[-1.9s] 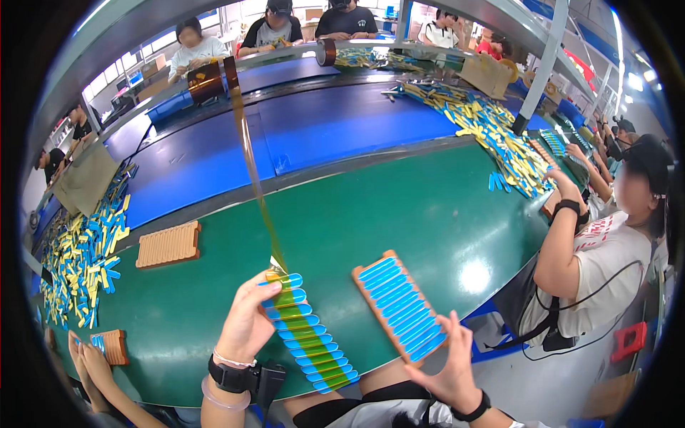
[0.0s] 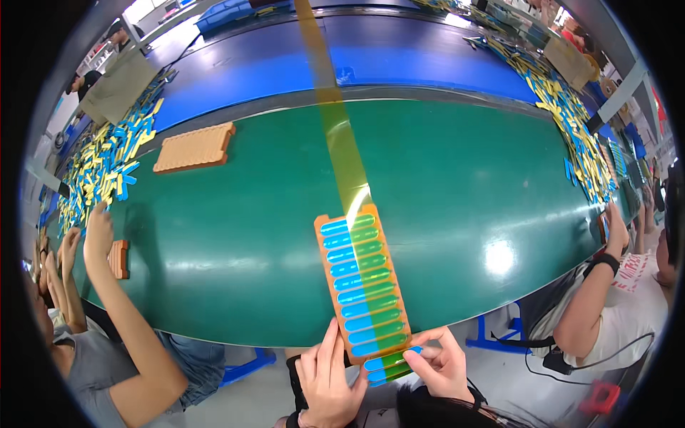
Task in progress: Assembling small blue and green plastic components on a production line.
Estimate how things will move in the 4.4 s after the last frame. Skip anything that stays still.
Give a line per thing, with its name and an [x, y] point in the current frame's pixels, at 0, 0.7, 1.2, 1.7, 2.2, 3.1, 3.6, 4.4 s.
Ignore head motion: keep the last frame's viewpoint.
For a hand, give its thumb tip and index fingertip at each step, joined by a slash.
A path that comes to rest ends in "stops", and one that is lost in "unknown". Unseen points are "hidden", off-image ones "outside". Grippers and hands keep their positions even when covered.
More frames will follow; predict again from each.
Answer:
orange slotted tray: [362, 284] [371, 275] [369, 275] [369, 275] [369, 275] [369, 275] [374, 294] [562, 147]
amber tape strip with blue pieces: [390, 364] [387, 353] [388, 351] [373, 293] [371, 276] [379, 272] [304, 284] [327, 286]
left hand: [363, 360]/[340, 326] [362, 351]/[346, 316] [358, 359]/[384, 341] [361, 362]/[389, 340] [341, 115]/[350, 122] [343, 155]/[341, 117] [253, 159]/[302, 178] [313, 227]/[322, 228]
right hand: [406, 357]/[418, 340] [405, 345]/[426, 335] [410, 342]/[429, 333] [400, 330]/[413, 309] [388, 340]/[401, 316] [427, 243]/[434, 210] [345, 277]/[356, 202] [453, 188]/[447, 164]

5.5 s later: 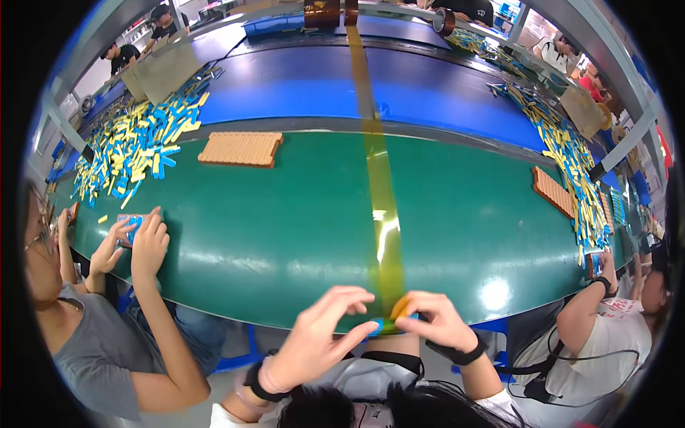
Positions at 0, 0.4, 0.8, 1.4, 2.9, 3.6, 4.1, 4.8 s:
orange slotted tray: [135, 230] [135, 230] [135, 230] [135, 230] [135, 230] [135, 230] [301, 245] [367, 264]
amber tape strip with blue pieces: [383, 325] [394, 322] [391, 325] [389, 322] [391, 326] [397, 327] [402, 326] [384, 358]
left hand: [378, 343]/[378, 328] outside outside outside [297, 297]/[298, 293] [264, 287]/[211, 273] [324, 303]/[261, 263] [355, 325]/[341, 292]
right hand: [398, 331]/[403, 329] [403, 322]/[411, 321] [400, 326]/[408, 325] [399, 323]/[404, 320] [403, 327]/[412, 325] [404, 330]/[411, 325] [406, 328]/[408, 327] [389, 359]/[390, 356]

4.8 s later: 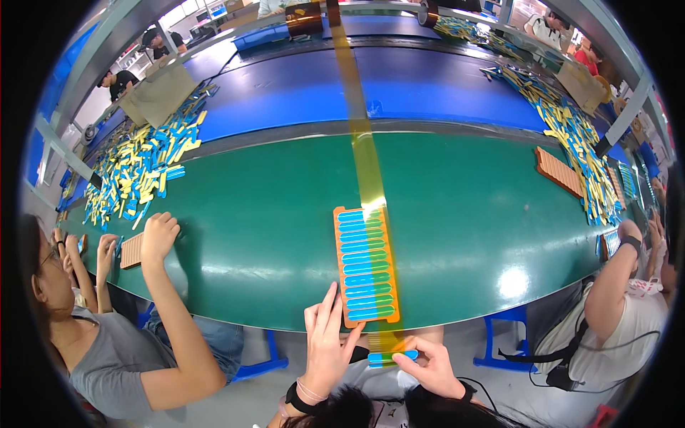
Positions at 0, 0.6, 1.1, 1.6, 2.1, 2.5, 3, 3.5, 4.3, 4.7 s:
orange slotted tray: [366, 265] [388, 269] [387, 270] [387, 270] [387, 270] [387, 270] [387, 270] [377, 274] [225, 169] [225, 169]
orange slotted tray: [610, 244] [610, 244] [610, 244] [610, 244] [610, 244] [610, 244] [610, 244] [610, 244] [610, 244] [509, 243]
amber tape strip with blue pieces: [391, 357] [397, 347] [396, 325] [390, 291] [386, 276] [393, 275] [390, 265] [407, 263] [388, 272] [345, 284]
left hand: [361, 326]/[344, 294] [379, 347]/[365, 308] [375, 343]/[401, 338] [377, 345]/[398, 329] [364, 140]/[368, 151] [376, 147]/[383, 154] [363, 93]/[383, 102] [385, 257]/[402, 246] [365, 209]/[382, 211] [326, 230]/[337, 233]
right hand: [396, 359]/[397, 356] [413, 338]/[427, 328] [414, 332]/[433, 325] [407, 316]/[422, 301] [397, 319]/[411, 303] [388, 246]/[397, 222] [395, 216]/[391, 207] [428, 195]/[411, 205] [404, 234]/[401, 226] [492, 301]/[542, 261]

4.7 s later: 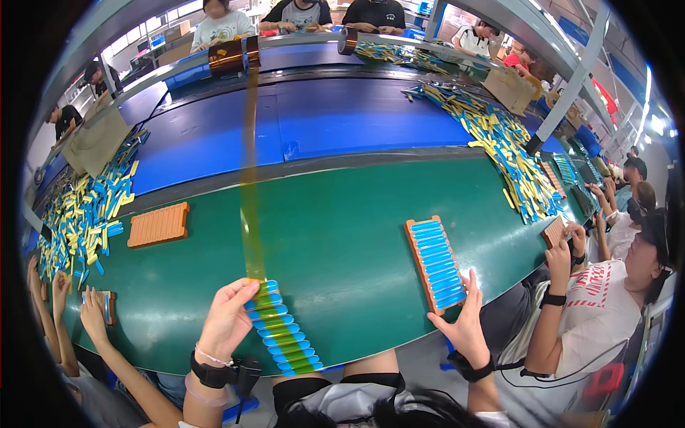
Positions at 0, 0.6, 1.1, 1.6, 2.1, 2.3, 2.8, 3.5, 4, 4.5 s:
orange slotted tray: [436, 264] [297, 282] [268, 285] [268, 285] [304, 318] [316, 326] [322, 316] stops
amber tape strip with blue pieces: [280, 328] [249, 330] [290, 333] [350, 387] [352, 382] [351, 382] [350, 371] [335, 332] [323, 317] [324, 318]
left hand: [253, 282]/[264, 282] [216, 285]/[231, 283] [276, 301]/[277, 300] [323, 376]/[304, 361] [326, 375]/[300, 349] [336, 392]/[310, 362] [335, 381]/[308, 347] [328, 383]/[343, 366] [326, 370]/[338, 357] [289, 189]/[299, 192]
right hand: [431, 318]/[475, 272] [304, 347]/[335, 299] [292, 294]/[296, 299] [359, 388]/[359, 384] [358, 374]/[362, 362] [364, 375]/[372, 362] [364, 366]/[377, 354] [387, 345]/[397, 334] [348, 350]/[358, 338] [342, 359]/[351, 343]

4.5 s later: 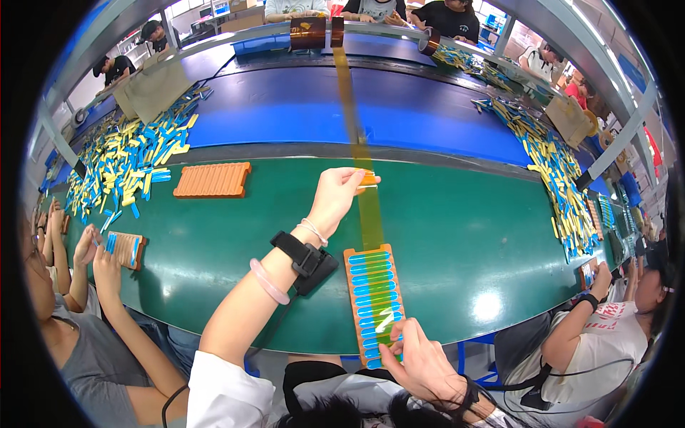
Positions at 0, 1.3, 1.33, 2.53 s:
orange slotted tray: [375, 303] [406, 284] [421, 270] [527, 198]
amber tape strip with blue pieces: [377, 305] [330, 289] [328, 292] [359, 354]
left hand: [367, 171]/[374, 177] [241, 112]/[263, 114] [239, 116]/[258, 117] [351, 274]/[365, 282]
right hand: [385, 349]/[398, 334] [395, 289]/[389, 239] [406, 285]/[394, 237] [372, 347]/[367, 344]

